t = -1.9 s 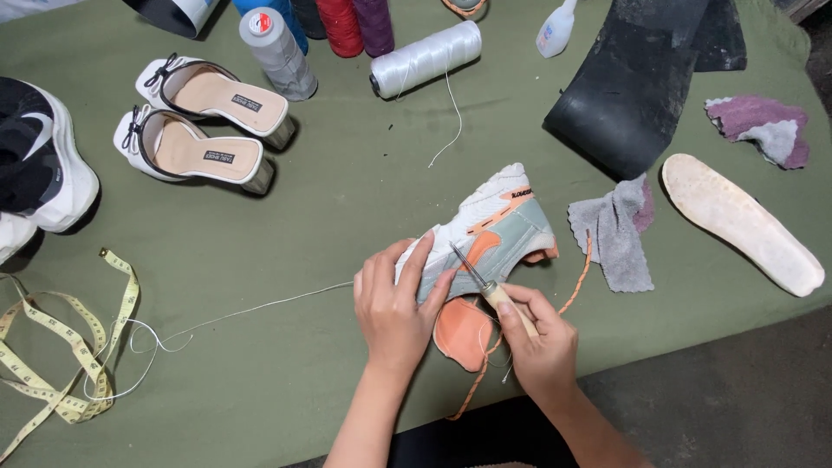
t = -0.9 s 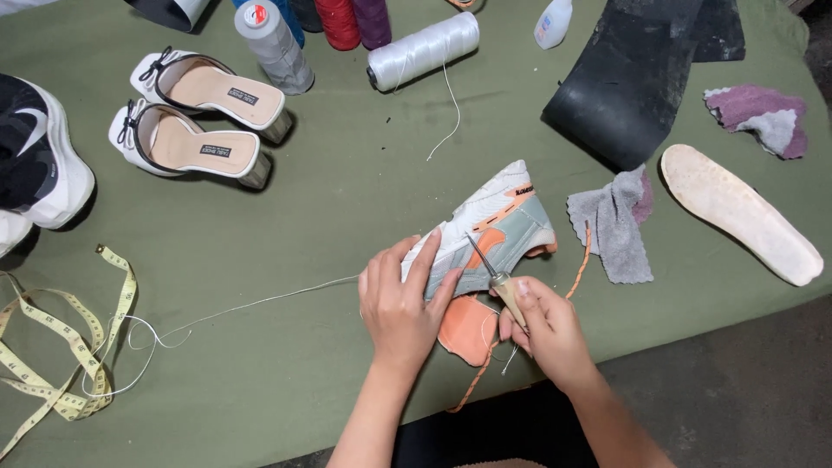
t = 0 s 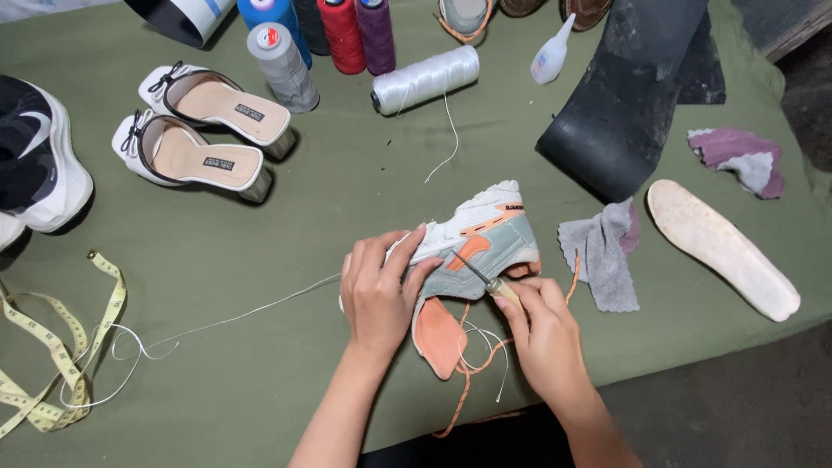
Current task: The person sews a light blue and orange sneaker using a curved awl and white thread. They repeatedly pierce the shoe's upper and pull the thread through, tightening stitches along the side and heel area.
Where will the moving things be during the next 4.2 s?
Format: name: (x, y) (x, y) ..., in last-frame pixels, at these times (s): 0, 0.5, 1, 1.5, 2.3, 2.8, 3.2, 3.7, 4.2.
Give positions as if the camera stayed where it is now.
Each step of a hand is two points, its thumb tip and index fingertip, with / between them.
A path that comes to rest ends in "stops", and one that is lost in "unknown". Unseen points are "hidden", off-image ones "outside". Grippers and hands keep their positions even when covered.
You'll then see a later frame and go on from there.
light blue and orange sneaker: (463, 254) (432, 230) (428, 236) (427, 239) (431, 233) (414, 229) (412, 230) (403, 231) (397, 233)
wooden-handled awl: (498, 287) (466, 272) (457, 260) (483, 272) (520, 289) (537, 302) (425, 243) (415, 235) hidden
white sewing thread: (260, 308) (260, 308) (231, 319) (539, 247) (487, 242) (504, 251) (459, 184) (460, 185) (229, 314)
left hand: (435, 253)/(420, 230) (409, 234)/(394, 212) (411, 239)/(396, 218) (409, 239)/(396, 213) (405, 272)/(406, 209) (371, 225)/(375, 232) (375, 228)/(382, 221) stops
right hand: (507, 298)/(502, 286) (468, 279)/(461, 269) (462, 255)/(453, 247) (795, 258)/(767, 213) (507, 296)/(517, 295) (526, 306)/(526, 283) (439, 259)/(435, 250) (427, 243)/(427, 236) (423, 225)/(430, 216)

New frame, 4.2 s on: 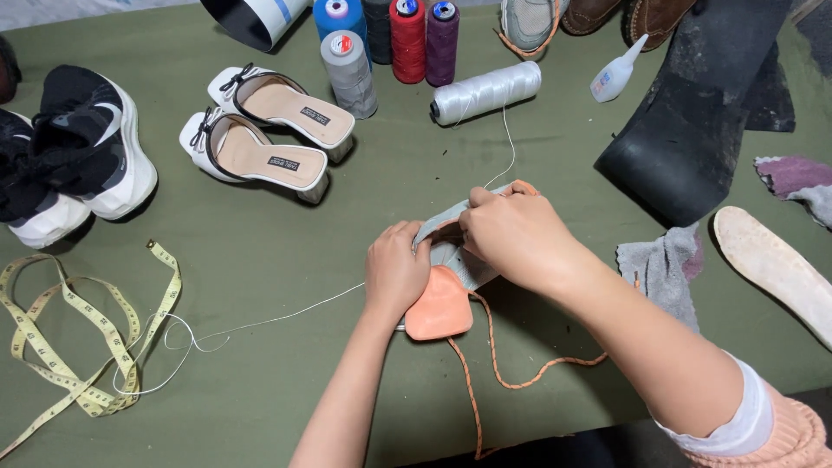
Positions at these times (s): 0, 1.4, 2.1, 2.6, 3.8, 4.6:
right hand: (479, 241)/(487, 233) (476, 227)/(476, 210) (476, 230)/(478, 213) (474, 230)/(473, 214) (476, 235)/(491, 219) (471, 240)/(490, 219)

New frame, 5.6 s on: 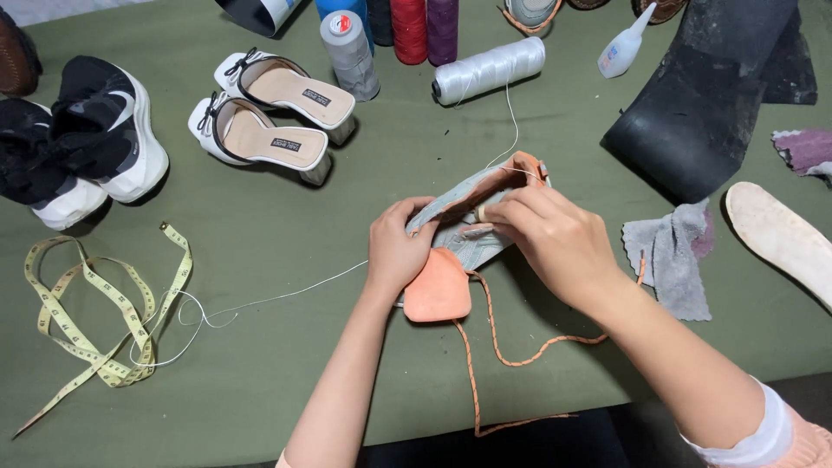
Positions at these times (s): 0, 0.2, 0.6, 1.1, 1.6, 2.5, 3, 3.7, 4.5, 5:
light blue and orange sneaker: (460, 234) (460, 232) (472, 226) (536, 292) (538, 290) (506, 253) (488, 248) (518, 241) (517, 248) (520, 248)
wooden-handled awl: (478, 214) (488, 213) (635, 319) (601, 344) (561, 350) (643, 271) (592, 256) (528, 303) (529, 316) (531, 331)
left hand: (436, 221)/(435, 204) (435, 221)/(429, 197) (412, 256)/(430, 218) (496, 303)/(512, 294) (496, 323)/(515, 297) (462, 247)/(462, 237) (447, 234)/(445, 236) (491, 282)/(471, 249) (498, 276)/(481, 248) (500, 275)/(482, 248)
right hand: (502, 220)/(499, 220) (505, 219)/(503, 212) (654, 314)/(609, 303) (605, 363)/(593, 324) (570, 358)/(532, 325) (610, 264)/(609, 252) (580, 264)/(590, 243) (535, 311)/(518, 285) (533, 325)/(509, 296) (536, 316)/(509, 293)

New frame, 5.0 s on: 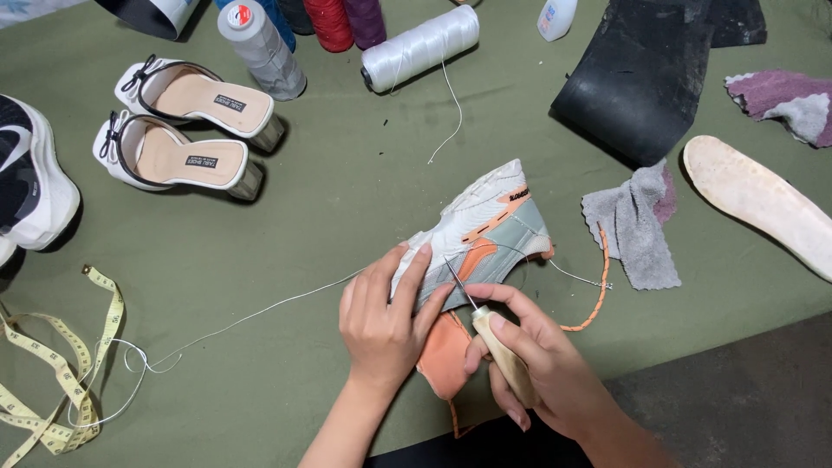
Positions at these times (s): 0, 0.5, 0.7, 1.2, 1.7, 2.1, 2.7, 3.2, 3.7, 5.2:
light blue and orange sneaker: (465, 246) (466, 244) (465, 244) (467, 245) (464, 243) (467, 240) (461, 244) (463, 247) (458, 248) (449, 251)
wooden-handled awl: (490, 331) (492, 330) (490, 328) (472, 317) (473, 307) (462, 309) (487, 269) (495, 272) (505, 254) (498, 246)
left hand: (448, 278)/(425, 252) (450, 278)/(425, 252) (449, 278)/(425, 250) (446, 279)/(424, 252) (446, 273)/(421, 249) (434, 261)/(414, 236) (447, 296)/(412, 223) (442, 286)/(418, 224) (440, 284)/(419, 225) (434, 282)/(415, 223)
right hand: (493, 316)/(464, 292) (500, 315)/(467, 297) (499, 316)/(467, 296) (473, 320)/(452, 296) (470, 314)/(453, 296) (460, 314)/(454, 292) (495, 285)/(494, 265) (504, 290)/(502, 270) (519, 270)/(506, 250) (505, 251)/(535, 248)

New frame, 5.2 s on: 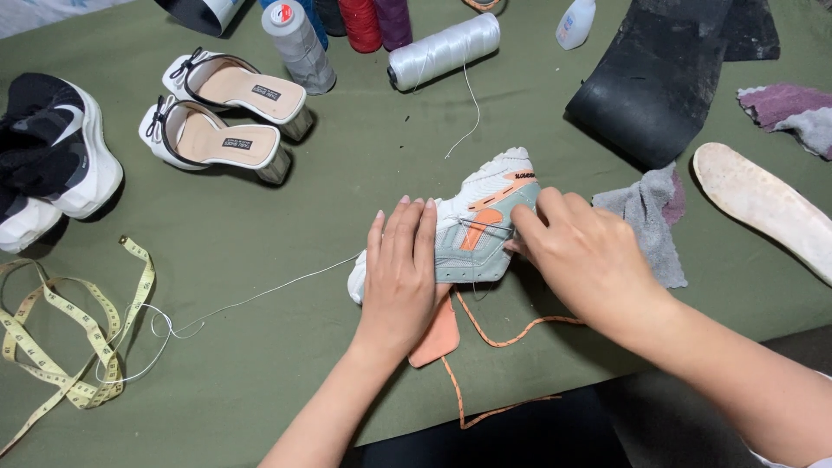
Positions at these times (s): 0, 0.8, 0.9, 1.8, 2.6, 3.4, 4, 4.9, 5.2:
light blue and orange sneaker: (460, 234) (461, 234) (462, 235) (463, 235) (441, 212) (432, 214) (472, 231) (476, 228) (464, 236)
wooden-handled awl: (507, 231) (509, 227) (511, 228) (501, 225) (522, 238) (487, 212) (555, 268) (584, 277) (522, 245)
white sewing thread: (273, 290) (273, 290) (273, 290) (273, 290) (415, 192) (389, 202) (380, 188) (276, 287) (276, 287)
left hand: (444, 265)/(430, 204) (445, 272)/(431, 205) (448, 272)/(431, 205) (450, 264)/(434, 205) (404, 185)/(408, 189) (389, 185)/(374, 147) (412, 185)/(391, 160) (430, 237)/(428, 206) (419, 230)/(430, 225)
right hand: (513, 238)/(542, 234) (506, 243)/(540, 235) (512, 239)/(535, 232) (513, 225)/(521, 239) (491, 250)/(518, 231) (462, 214)/(463, 201) (530, 273)/(539, 272) (576, 291)/(577, 264) (519, 254)/(518, 239)

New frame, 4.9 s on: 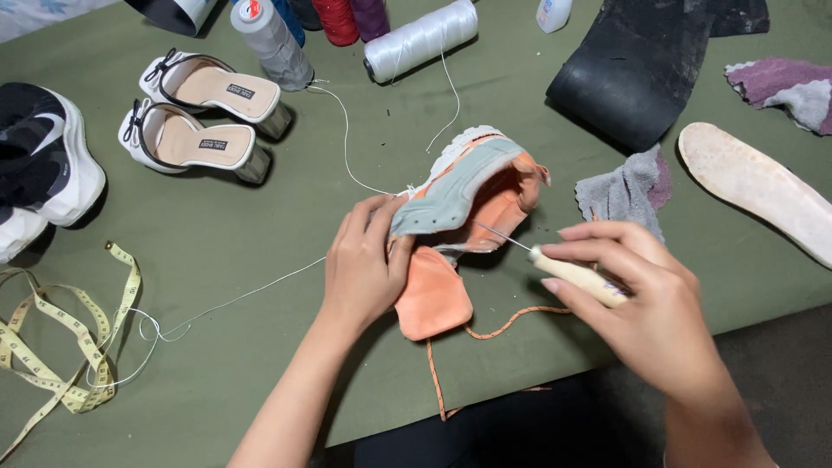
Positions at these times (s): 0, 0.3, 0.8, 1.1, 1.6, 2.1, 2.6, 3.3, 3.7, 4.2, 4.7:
light blue and orange sneaker: (452, 221) (443, 229) (441, 228) (431, 236) (439, 234) stops
wooden-handled awl: (556, 266) (494, 237) (507, 206) (463, 186) (455, 196) (444, 190) (444, 182) (446, 182) (467, 180) (459, 175) (459, 169)
left hand: (406, 232)/(404, 200) (397, 225)/(410, 219) (413, 229)/(420, 210) (413, 228)/(419, 211) (403, 220)/(411, 221) (401, 217)/(409, 223) (403, 219)/(409, 223) (406, 222)/(408, 218) stops
right hand: (549, 282)/(548, 253) (492, 246)/(489, 230) (500, 218)/(510, 190) (447, 193)/(460, 190) (441, 194)/(459, 179) (429, 190)/(447, 178) (429, 178)/(444, 173) (430, 176)/(446, 174) (465, 167)/(476, 168) (452, 167)/(463, 170) (454, 155)/(468, 164)

